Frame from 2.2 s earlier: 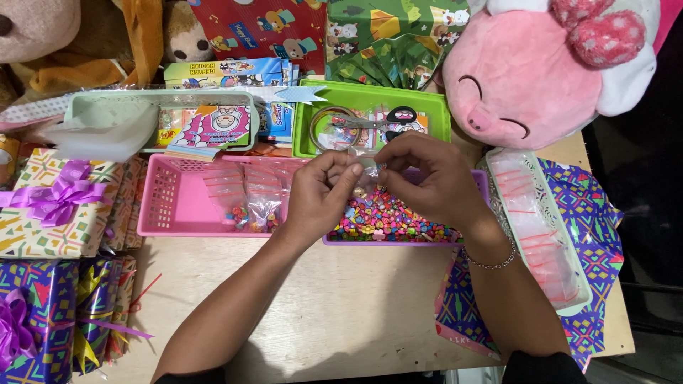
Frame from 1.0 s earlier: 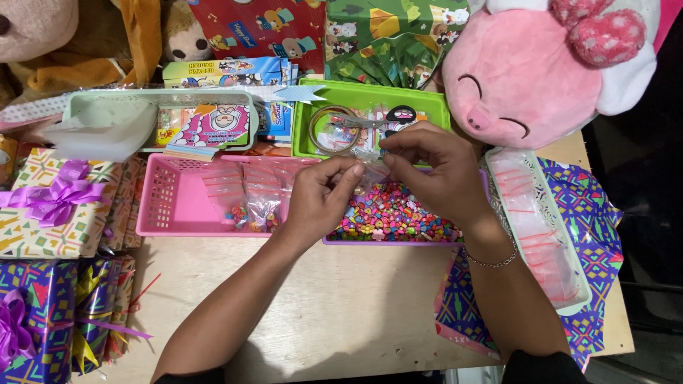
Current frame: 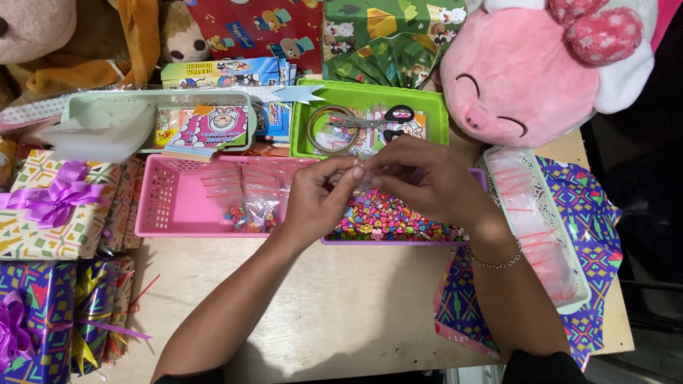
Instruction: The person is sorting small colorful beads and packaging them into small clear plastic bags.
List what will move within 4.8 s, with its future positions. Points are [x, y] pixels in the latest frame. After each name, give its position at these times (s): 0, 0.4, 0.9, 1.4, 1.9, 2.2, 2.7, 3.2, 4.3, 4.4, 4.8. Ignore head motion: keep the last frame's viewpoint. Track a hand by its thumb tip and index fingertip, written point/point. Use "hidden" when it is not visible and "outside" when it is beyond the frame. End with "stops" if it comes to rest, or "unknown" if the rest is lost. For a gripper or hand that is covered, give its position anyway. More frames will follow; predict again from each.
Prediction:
small clear zip bag with beads: [366, 176] [373, 177] [372, 177] [370, 176] [368, 177] [364, 175] [358, 167] [350, 158] [350, 156] [351, 156] [359, 161]
blue bead: [378, 161] [377, 165] [371, 169] [369, 168] [367, 176] hidden hidden hidden hidden hidden hidden
left hand: [360, 169]/[368, 164] [367, 183]/[373, 170] [366, 173]/[378, 167] [361, 170]/[377, 172] [355, 162]/[370, 172] [367, 175]/[375, 179] [357, 167]/[362, 172] [360, 166]/[361, 145] [338, 157]/[354, 138] [337, 157]/[355, 140] [366, 184]/[362, 142]
right hand: [372, 177]/[364, 168] [386, 154]/[377, 150] [382, 163]/[385, 124] [379, 164]/[383, 132] [375, 173]/[377, 138] [376, 172]/[375, 146] [379, 168]/[379, 142] [374, 204]/[379, 200] [381, 210]/[373, 204] [384, 204]/[373, 202] [383, 179]/[379, 171]

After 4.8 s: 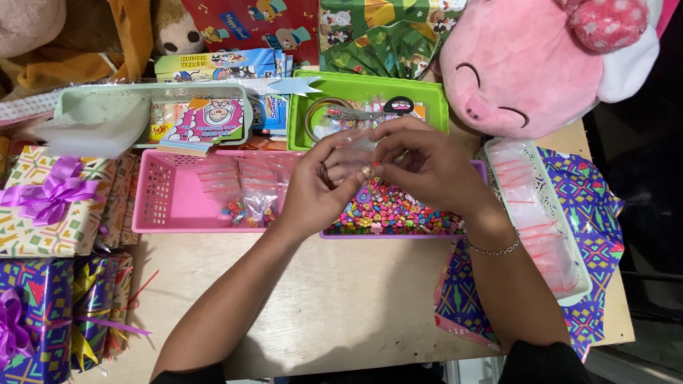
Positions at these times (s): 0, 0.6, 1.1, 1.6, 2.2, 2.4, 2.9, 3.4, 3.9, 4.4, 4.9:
small clear zip bag with beads: [355, 153] [364, 158] [361, 152] [362, 141] [356, 142] [356, 145] [356, 155] [358, 163] [358, 168] stops
left hand: [363, 176]/[359, 133] [365, 177]/[362, 152] [368, 178]/[355, 153] [359, 164]/[362, 158] [358, 165]/[356, 150] [360, 167]/[354, 148] [357, 162]/[360, 142] [348, 155]/[360, 150] [351, 157]/[360, 151] [348, 157]/[358, 156] [346, 153]/[358, 166]
right hand: [380, 171]/[376, 163] [379, 164]/[375, 156] [378, 168]/[372, 162] [379, 161]/[374, 152] [377, 159]/[376, 154] [374, 164]/[370, 158] [379, 155]/[372, 146] [378, 164]/[373, 148] stops

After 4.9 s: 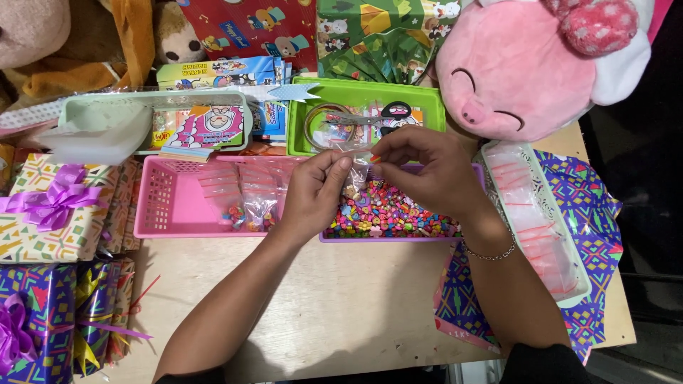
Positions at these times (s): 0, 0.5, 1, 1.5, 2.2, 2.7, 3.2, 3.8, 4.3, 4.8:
small clear zip bag with beads: [356, 173] [359, 175] [358, 176] [365, 182] [369, 173] [366, 167] [375, 176] [368, 167] [368, 157] [367, 161]
left hand: [345, 157]/[357, 170] [353, 160]/[358, 164] [352, 162]/[365, 176] [362, 169]/[370, 190] [363, 178]/[371, 173] [362, 172]/[372, 176] [364, 183]/[376, 169] [362, 184]/[370, 155] [363, 180]/[369, 158] [367, 171]/[371, 164]
right hand: [376, 167]/[373, 152] [374, 169]/[377, 154] [380, 152]/[371, 145] [372, 161]/[368, 158] [381, 153]/[380, 122] [378, 161]/[374, 137] [403, 185]/[396, 188] [398, 201]/[394, 197] [406, 194]/[399, 197] [406, 192]/[402, 199]

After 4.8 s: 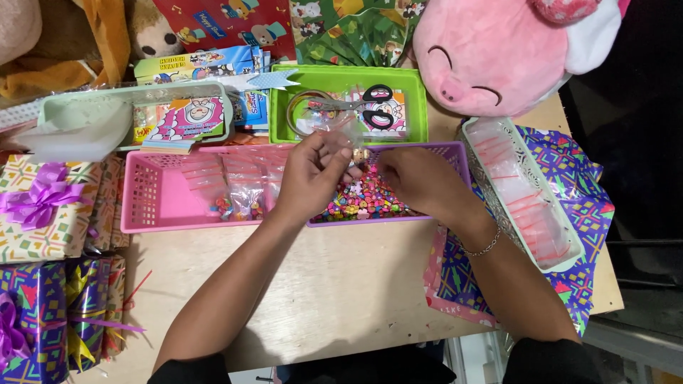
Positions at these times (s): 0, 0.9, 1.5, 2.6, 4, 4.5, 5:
left hand: [347, 154]/[351, 147] [354, 160]/[358, 144] [351, 156]/[351, 141] [342, 143]/[357, 152] [334, 144]/[343, 159] [334, 149]/[350, 164] [335, 142]/[355, 155]
right hand: [388, 172]/[384, 180] [375, 184]/[372, 180] [371, 184]/[371, 185] [374, 173]/[375, 157] [354, 145]/[344, 126] [358, 142]/[349, 128] [358, 140]/[350, 126]

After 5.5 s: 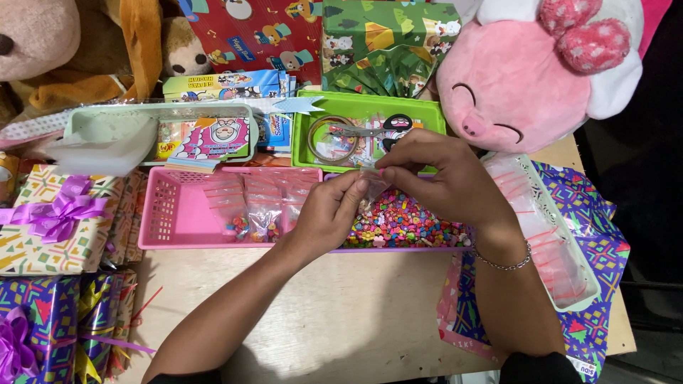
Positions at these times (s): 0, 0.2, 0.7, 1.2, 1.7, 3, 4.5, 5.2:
small clear zip bag with beads: [372, 186] [372, 187] [370, 189] [371, 181] [367, 175] [370, 168] [357, 153] [358, 154]
left hand: [363, 178]/[379, 192] [367, 183]/[380, 196] [366, 177]/[384, 168] [377, 199]/[387, 187] [379, 188]/[380, 188] [364, 182]/[372, 178] [345, 168]/[355, 156] [346, 170]/[357, 157]
right hand: [386, 168]/[378, 166] [380, 175]/[373, 169] [381, 183]/[366, 165] [386, 167]/[378, 160] [385, 174]/[382, 168] [380, 178]/[377, 173] [377, 218]/[378, 219] [373, 227]/[372, 221]

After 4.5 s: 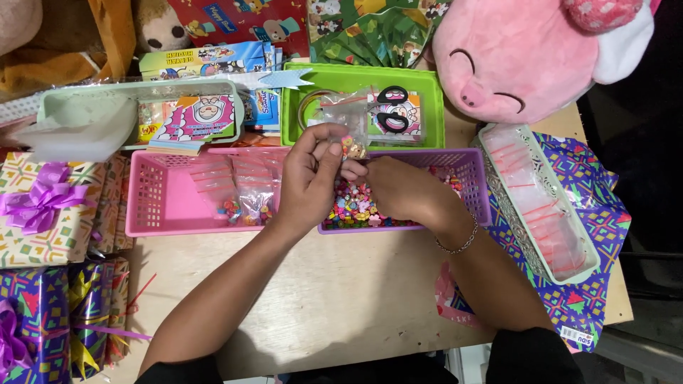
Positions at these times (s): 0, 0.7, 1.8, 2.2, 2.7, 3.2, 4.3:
small clear zip bag with beads: [347, 128] [347, 129] [353, 131] [350, 130] [349, 130] [358, 133] [353, 148]
red patterned bead: hidden hidden [389, 180] [385, 178] [385, 168] [381, 163] [375, 156]
left hand: [335, 144]/[344, 132] [336, 146]/[347, 132] [338, 148]/[353, 139] [338, 148]/[351, 137] [334, 147]/[349, 138] [348, 152]/[356, 140] [365, 164]/[362, 158]
right hand: [371, 196]/[372, 197] [367, 205]/[366, 199] [385, 190]/[381, 179] [382, 183]/[373, 169] [386, 181]/[374, 163] [379, 174]/[374, 160] [377, 165]/[369, 152]

